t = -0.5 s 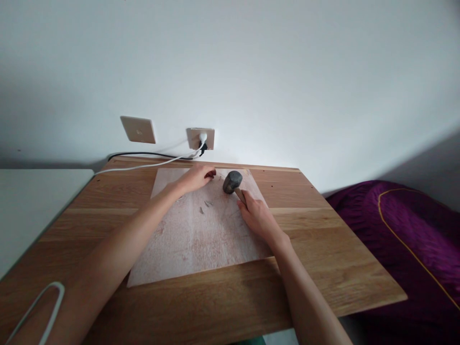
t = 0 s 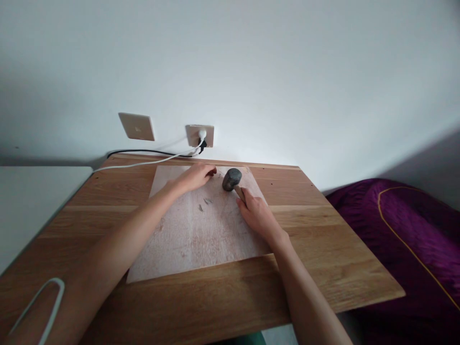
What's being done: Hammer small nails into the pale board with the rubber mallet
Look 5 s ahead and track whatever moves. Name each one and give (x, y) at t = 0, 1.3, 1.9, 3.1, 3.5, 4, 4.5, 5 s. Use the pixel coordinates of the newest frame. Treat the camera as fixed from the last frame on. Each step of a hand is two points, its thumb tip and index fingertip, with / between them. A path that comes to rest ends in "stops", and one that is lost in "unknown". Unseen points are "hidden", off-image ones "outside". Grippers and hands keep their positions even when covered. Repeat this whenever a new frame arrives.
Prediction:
rubber mallet: (235, 186) (235, 187) (235, 186) (236, 186) (229, 169) (228, 171) (226, 170) (225, 169)
left hand: (209, 176)/(215, 177) (213, 175)/(212, 174) (211, 174)/(211, 175) (210, 176)/(212, 177) (212, 181)/(213, 168) (212, 175)/(211, 176) (210, 177)/(213, 170) (209, 176)/(214, 167)
right hand: (239, 200)/(235, 194) (237, 200)/(235, 194) (237, 200)/(236, 194) (240, 202)/(237, 199) (232, 184)/(231, 176) (232, 184)/(230, 176) (229, 182)/(227, 174) (227, 181)/(226, 173)

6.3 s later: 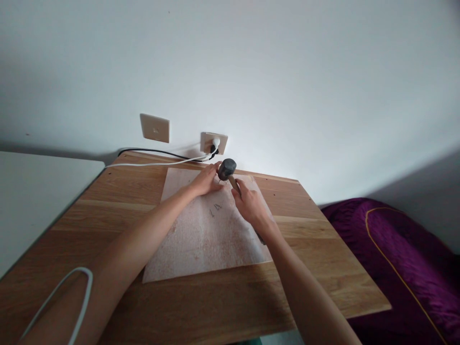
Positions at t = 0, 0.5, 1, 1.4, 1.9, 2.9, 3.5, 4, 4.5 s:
rubber mallet: (231, 177) (235, 178) (230, 180) (236, 189) stops
small nail: hidden hidden hidden (189, 199) (189, 199) (210, 176) (206, 169) (204, 170) (212, 173)
left hand: (221, 186)/(225, 165) (218, 182)/(223, 176) (222, 186)/(224, 164) (201, 181)/(207, 175) (198, 200)/(201, 193) (204, 182)/(208, 182) (201, 174)/(207, 172) (201, 174)/(206, 171) (211, 177)/(213, 175)
right hand: (234, 190)/(233, 182) (237, 190)/(236, 183) (234, 191)/(233, 183) (241, 202)/(239, 193) stops

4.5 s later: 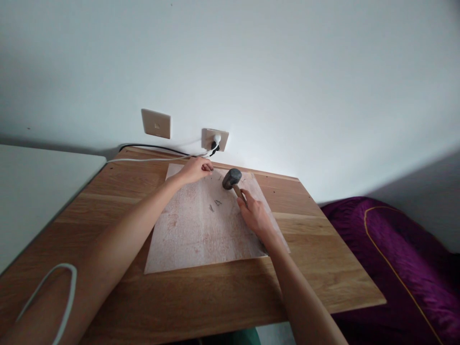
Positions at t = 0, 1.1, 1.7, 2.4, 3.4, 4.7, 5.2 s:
rubber mallet: (235, 187) (235, 187) (235, 187) (235, 187) (232, 178) (222, 175) (222, 176)
right hand: (240, 199)/(238, 191) (240, 199)/(238, 191) (240, 199)/(238, 191) (239, 199)/(238, 192) (236, 192)/(234, 184) (226, 186)/(226, 179) unknown

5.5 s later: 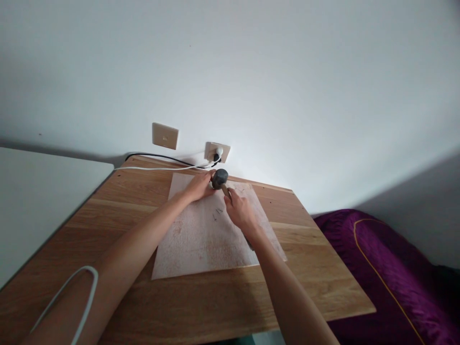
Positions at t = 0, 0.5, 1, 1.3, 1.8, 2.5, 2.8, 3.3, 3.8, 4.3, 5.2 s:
rubber mallet: (224, 186) (233, 186) (228, 180) (225, 179) (236, 198) (239, 200) stops
small nail: (218, 212) (218, 212) (218, 212) (218, 212) (218, 212) (218, 212) (218, 212) (218, 212) (220, 211) (208, 175) (207, 183)
left hand: (214, 189)/(218, 175) (213, 188)/(218, 181) (212, 186)/(219, 180) (215, 190)/(219, 174) (224, 191)/(221, 173) (211, 172)/(204, 179) (208, 174)/(205, 179) (213, 211)/(220, 208) (216, 214)/(220, 214) (206, 178)/(210, 178) (206, 185)/(208, 185)
right hand: (227, 197)/(227, 189) (235, 197)/(236, 190) (231, 191)/(230, 184) (228, 192)/(227, 186) (240, 209)/(238, 201) (243, 214)/(241, 206) stops

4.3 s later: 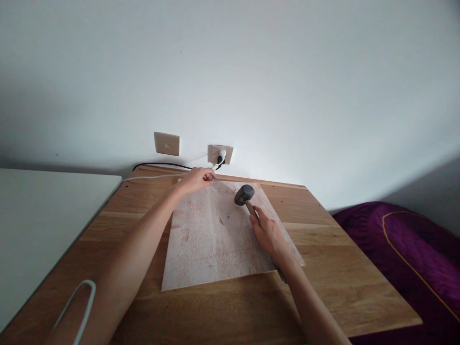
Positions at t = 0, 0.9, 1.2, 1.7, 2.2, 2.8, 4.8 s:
rubber mallet: (248, 203) (248, 202) (248, 202) (248, 202) (246, 201) (228, 186) (226, 186)
small nail: (213, 178) (213, 186) stops
left hand: (211, 182)/(215, 180) (212, 188)/(214, 188) (213, 189)/(215, 190) (214, 190)/(214, 191) (212, 190)/(218, 182) (213, 191)/(216, 182) (213, 191)/(217, 177)
right hand: (253, 215)/(250, 207) (253, 215)/(250, 207) (253, 215)/(250, 207) (253, 215)/(250, 207) (251, 213)/(248, 206) (231, 198)/(230, 190) (230, 197)/(228, 190)

